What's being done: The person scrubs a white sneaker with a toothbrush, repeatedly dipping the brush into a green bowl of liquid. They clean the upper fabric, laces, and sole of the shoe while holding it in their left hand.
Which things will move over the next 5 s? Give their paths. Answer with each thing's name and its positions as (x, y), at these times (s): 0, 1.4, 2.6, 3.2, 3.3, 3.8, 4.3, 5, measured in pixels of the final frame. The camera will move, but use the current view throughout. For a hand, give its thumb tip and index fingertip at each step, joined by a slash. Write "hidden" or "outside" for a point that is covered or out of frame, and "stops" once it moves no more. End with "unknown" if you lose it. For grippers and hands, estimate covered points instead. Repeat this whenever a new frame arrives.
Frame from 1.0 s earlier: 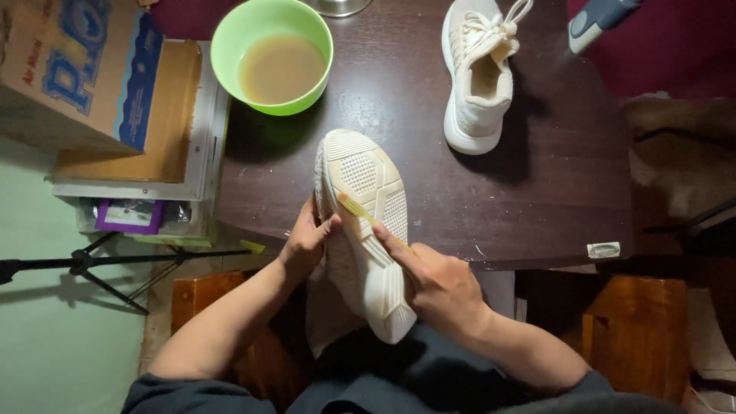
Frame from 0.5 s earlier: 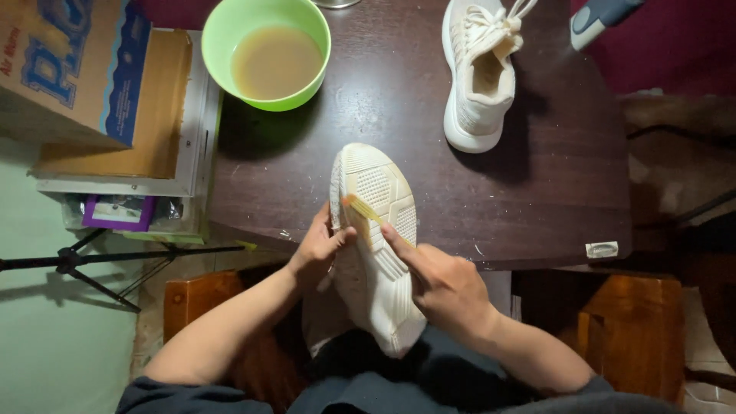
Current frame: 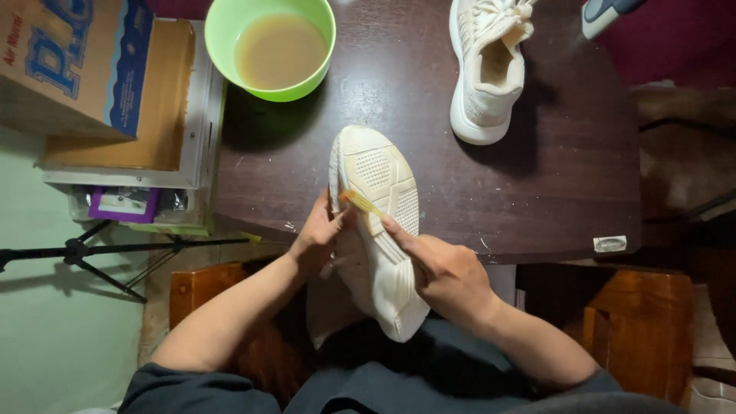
white sneaker: (378, 230) (369, 244) (361, 245) (364, 248) (364, 246) (366, 240) (362, 225) (337, 205)
yellow toothbrush: (370, 208) (391, 255) (390, 279) (394, 209) (435, 139) (379, 269) (370, 265) (414, 351)
left hand: (359, 204)/(361, 178) (332, 192)/(335, 135) (321, 186)/(335, 136) (353, 213)/(359, 153) (340, 204)/(351, 155) (338, 191)/(352, 145) (329, 175)/(344, 136) (285, 159)/(321, 155)
right hand: (417, 252)/(384, 221) (444, 271)/(406, 258) (445, 289)/(406, 282) (454, 228)/(413, 213) (479, 192)/(447, 149) (439, 285)/(403, 271) (425, 282)/(395, 271) (456, 331)/(424, 349)

